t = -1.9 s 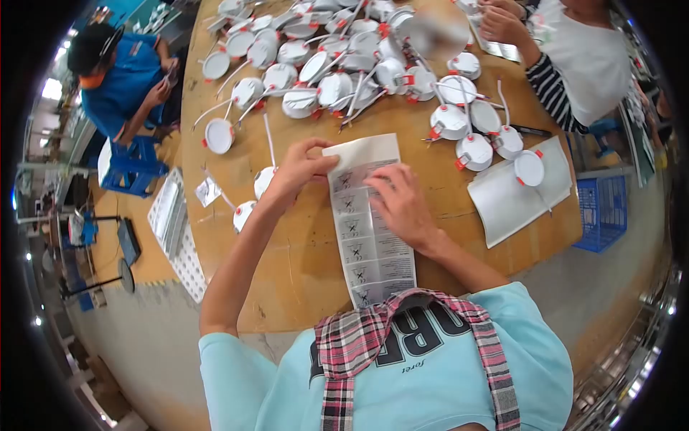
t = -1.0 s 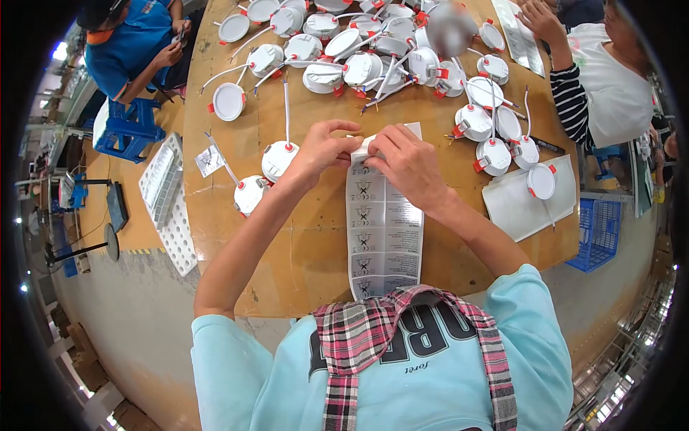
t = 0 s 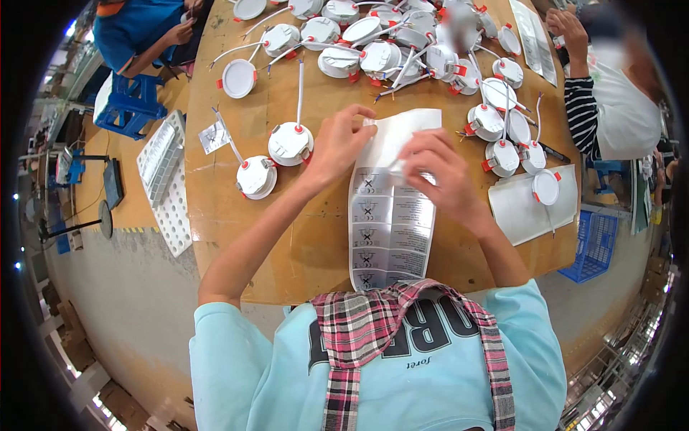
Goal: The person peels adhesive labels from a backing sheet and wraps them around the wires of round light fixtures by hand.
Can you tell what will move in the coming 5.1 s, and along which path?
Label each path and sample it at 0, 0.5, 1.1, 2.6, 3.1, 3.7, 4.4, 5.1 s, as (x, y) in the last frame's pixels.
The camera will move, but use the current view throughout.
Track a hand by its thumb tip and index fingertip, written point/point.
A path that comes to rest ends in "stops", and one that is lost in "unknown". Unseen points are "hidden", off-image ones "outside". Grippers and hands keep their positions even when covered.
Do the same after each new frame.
long label backing sheet: (393, 203) (407, 206) stops
silver adhesive label: (407, 166) (487, 177) (381, 157) (409, 164) (409, 157) (407, 152) stops
round white light fixture with wire: (291, 144) (291, 144) (291, 144) (386, 202) stops
left hand: (371, 129)/(368, 114) (393, 134)/(384, 101) (348, 140)/(349, 142) (393, 159)/(389, 137) (402, 145)/(401, 144) (398, 140)/(395, 140) stops
right hand: (405, 177)/(413, 167) (499, 152)/(504, 148) (407, 152)/(407, 149) (438, 170)/(439, 150) (435, 157)/(439, 133) (430, 148)/(438, 124) stops

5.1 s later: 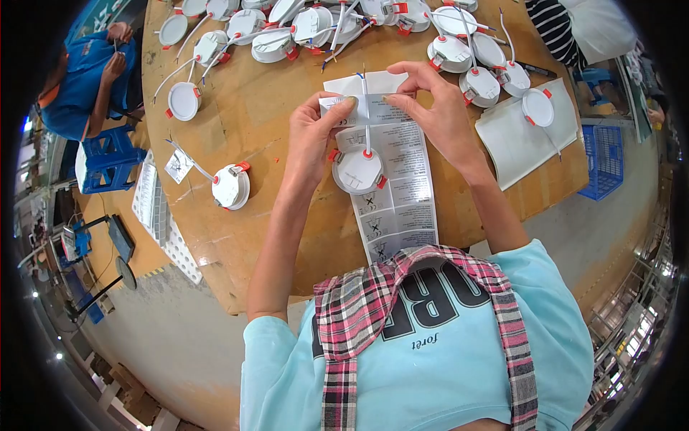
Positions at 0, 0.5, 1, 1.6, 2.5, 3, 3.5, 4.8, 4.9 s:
silver adhesive label: (366, 110) (370, 111) (365, 100) (366, 108) (376, 108) (377, 127) (368, 122) (350, 94) (349, 96)
round white light fixture with wire: (357, 170) (357, 171) (355, 170) (345, 176) (353, 186) (351, 178) (349, 170) (354, 161) (353, 161)
left hand: (349, 102)/(349, 100) (353, 102)/(357, 100) (368, 112)/(364, 97) (331, 144)/(315, 134) (367, 157)/(362, 151) (369, 159)/(358, 149) (362, 132)/(333, 98) (348, 111)/(326, 85) (341, 110)/(319, 86)
right hand: (390, 99)/(393, 73) (389, 91)/(394, 76) (380, 99)/(383, 94) (386, 102)/(391, 101) (390, 100)/(389, 96) (391, 114)/(394, 104) (383, 114)/(392, 103) (344, 85)/(363, 70) (341, 86)/(359, 76)

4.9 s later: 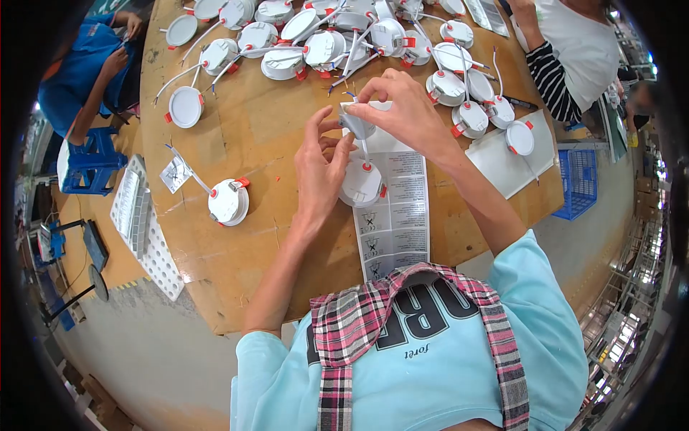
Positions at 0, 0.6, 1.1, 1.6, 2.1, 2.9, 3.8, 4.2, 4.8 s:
silver adhesive label: (358, 122) (365, 139) (378, 139) (368, 148) (399, 166) (425, 191) (417, 171) stops
round white light fixture with wire: (361, 184) (353, 189) (372, 191) (382, 192) hidden hidden hidden hidden hidden
left hand: (351, 135)/(329, 109) (354, 170)/(348, 153) (377, 181)/(370, 171) (387, 183)/(381, 172) (360, 180)/(364, 174) (390, 203)/(393, 196) (391, 207)/(391, 204) (393, 209)/(395, 205) (401, 211)/(397, 196)
right hand: (353, 112)/(368, 104) (382, 130)/(393, 124) (413, 131)/(421, 124) (405, 156)/(404, 147) (417, 172)/(433, 138) (426, 192)/(423, 182) (426, 187)/(428, 171) (432, 190)/(435, 166) (428, 187)/(429, 178)

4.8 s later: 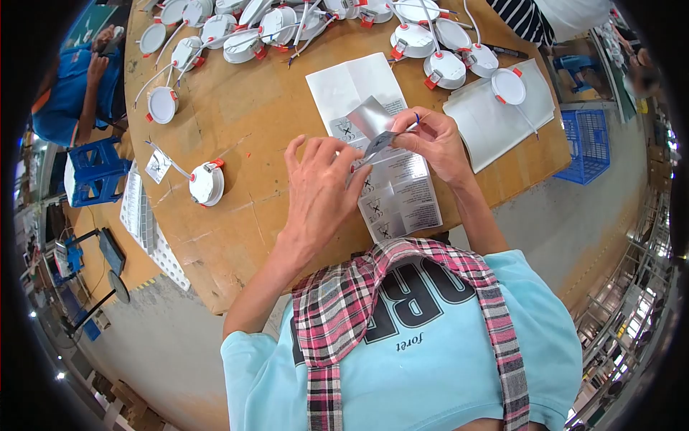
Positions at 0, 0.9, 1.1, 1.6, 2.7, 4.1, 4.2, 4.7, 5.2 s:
silver adhesive label: (377, 131) (369, 122) (365, 123) (348, 140) (329, 128) (281, 182) (285, 195) (294, 166) (316, 145)
round white light fixture with wire: hidden (343, 191) (340, 194) (329, 199) (322, 191) (280, 206) (299, 230) (290, 218) (293, 174)
left hand: (366, 170)/(357, 154) (364, 132)/(357, 131) (358, 133)/(353, 135) (338, 151)/(336, 148) (317, 138)/(320, 138) (253, 184)/(276, 172) (256, 201)/(280, 183) (294, 215)/(275, 180) (335, 203)/(310, 167)
right hand: (393, 141)/(393, 132) (386, 134)/(387, 132) (386, 134)/(388, 135) (370, 143)/(371, 141) (351, 137)/(360, 127) (315, 193)/(311, 177) (320, 201)/(319, 189) (380, 110)/(365, 97) (309, 172)/(332, 168)

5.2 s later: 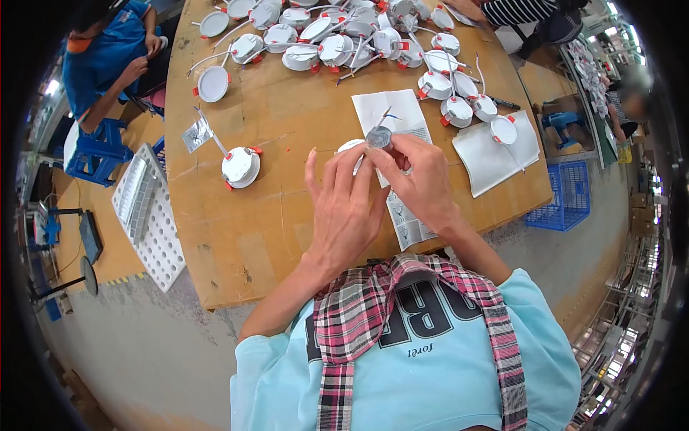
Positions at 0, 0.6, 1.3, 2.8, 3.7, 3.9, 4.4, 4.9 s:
silver adhesive label: (379, 137) (366, 106) (376, 93) (349, 85) (364, 168) (370, 176) (378, 160) (376, 160)
round white light fixture with wire: (353, 157) (353, 140) (349, 132) (327, 140) (364, 217) (367, 220) (365, 196) (357, 195)
left hand: (378, 191)/(371, 153) (351, 125)/(348, 113) (354, 81)/(352, 83) (332, 121)/(333, 123) (371, 200)/(387, 192) (376, 206)/(392, 196) (375, 189)/(372, 176) (366, 164)/(347, 145)
right hand: (371, 156)/(385, 159) (384, 118)/(388, 121) (387, 112)/(395, 123) (407, 116)/(404, 114) (383, 161)/(381, 157) (381, 165)/(385, 159) (384, 150)/(391, 156) (381, 155)/(386, 161)

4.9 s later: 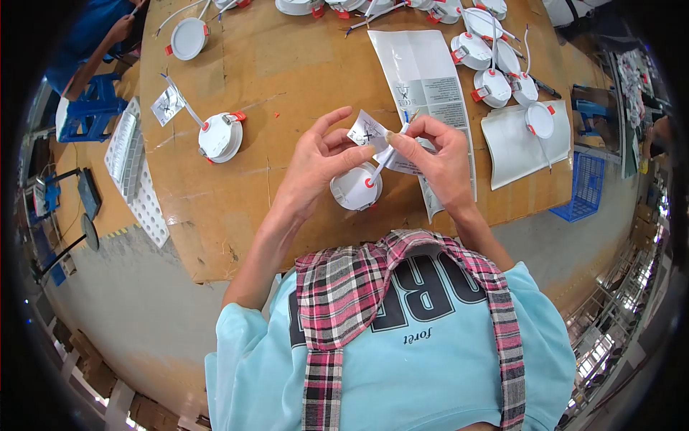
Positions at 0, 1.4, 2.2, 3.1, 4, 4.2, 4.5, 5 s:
silver adhesive label: (384, 143) (392, 144) (378, 140) (374, 150) (377, 157) (376, 157) (377, 158) (368, 154)
round white light fixture with wire: (355, 185) (349, 187) (353, 196) hidden hidden hidden (368, 196) (369, 192)
left hand: (371, 150)/(351, 113) (375, 131)/(376, 129) (374, 180)/(368, 173) (381, 174)/(371, 169) (385, 179)/(374, 171) (387, 183)/(377, 173) (389, 189)/(375, 170) (368, 175)/(356, 166)
right hand: (392, 141)/(397, 146) (407, 159)/(406, 141) (413, 137)/(414, 116) (398, 161)/(403, 150) (397, 163)/(404, 154) (398, 164)/(404, 155) stops

